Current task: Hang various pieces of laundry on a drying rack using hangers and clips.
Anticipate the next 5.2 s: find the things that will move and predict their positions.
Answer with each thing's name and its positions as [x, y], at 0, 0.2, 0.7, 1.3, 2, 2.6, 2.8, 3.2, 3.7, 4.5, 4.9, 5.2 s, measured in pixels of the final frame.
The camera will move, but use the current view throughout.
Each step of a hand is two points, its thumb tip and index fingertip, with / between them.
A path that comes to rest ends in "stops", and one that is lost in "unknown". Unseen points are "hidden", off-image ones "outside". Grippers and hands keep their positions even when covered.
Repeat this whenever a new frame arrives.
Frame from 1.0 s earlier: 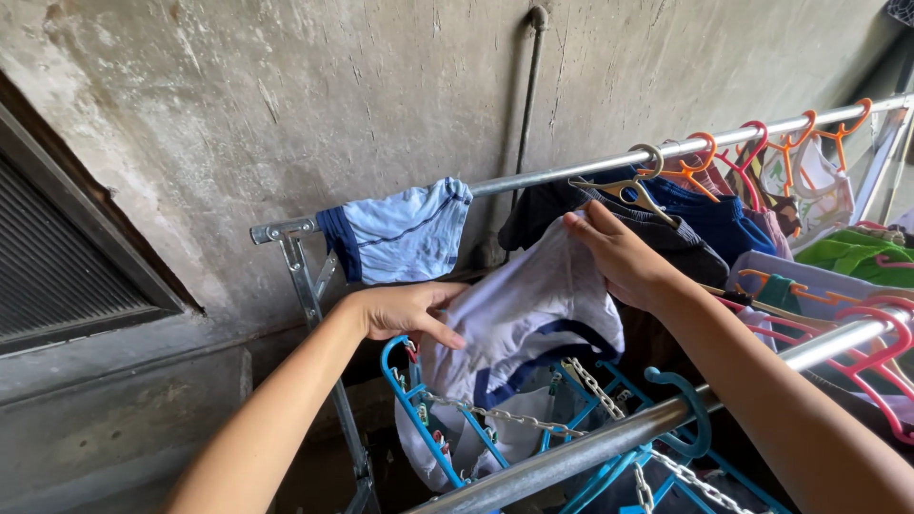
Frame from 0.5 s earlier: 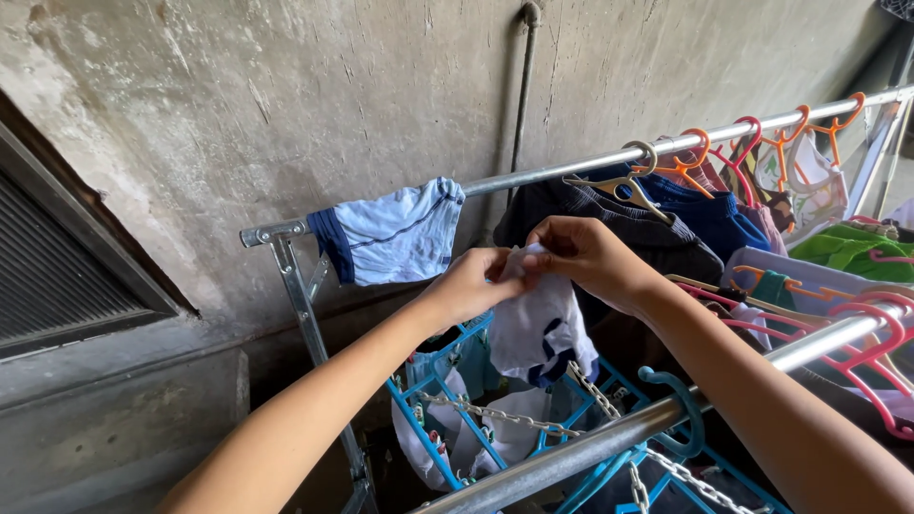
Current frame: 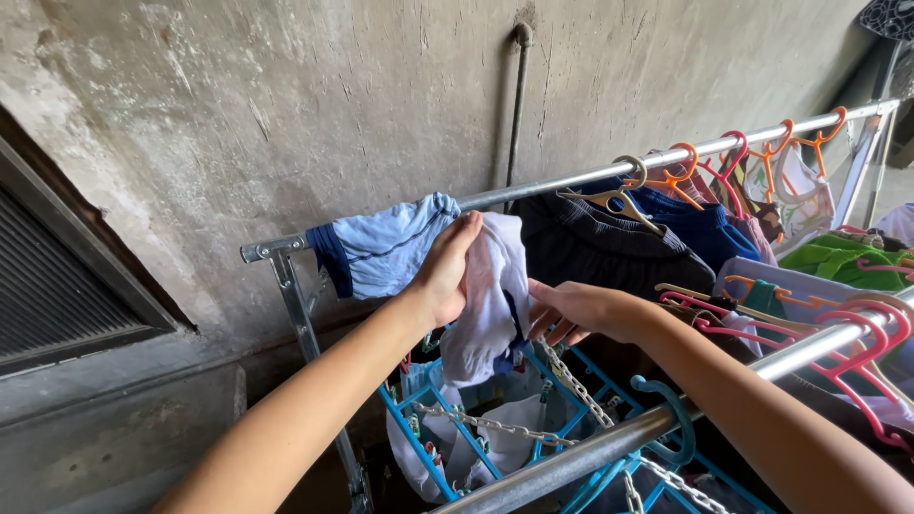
white briefs with navy trim: [488, 297] [494, 278] [485, 271] [511, 276] [519, 282] [537, 157] [541, 159] [529, 201] [528, 219] [539, 220] stops
left hand: [478, 214]/[491, 226] [470, 201]/[490, 205] [432, 192]/[461, 191] [461, 221]/[472, 223] [481, 256]/[478, 212] [484, 155]/[473, 87] [492, 142]/[476, 81] [472, 172]/[452, 120] [488, 182]/[477, 144] [491, 218]/[487, 194] [455, 171]/[468, 153] [492, 207]/[486, 192]
right hand: [529, 282]/[536, 330] [548, 252]/[543, 330] [555, 237]/[541, 222] [561, 240]/[581, 202] [593, 239]/[574, 203] [592, 146]/[598, 81] [572, 134]/[593, 78] [567, 183]/[581, 157] [550, 208]/[573, 180] [582, 194]/[573, 165] [582, 192]/[594, 158] [579, 192]/[597, 161]

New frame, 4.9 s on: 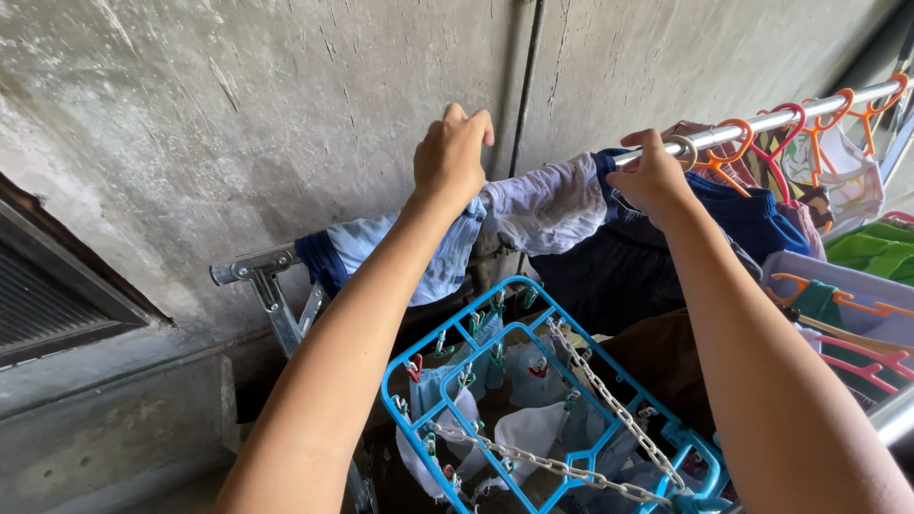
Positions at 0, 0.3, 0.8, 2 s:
white briefs with navy trim: [553, 204] [560, 205] [555, 200] [639, 299]
left hand: [467, 156]/[482, 136] [509, 198]/[502, 181] [492, 180]/[492, 175] outside
right hand: [607, 179]/[621, 140] [603, 179]/[624, 144] [618, 179]/[623, 155] [802, 378]/[791, 353]

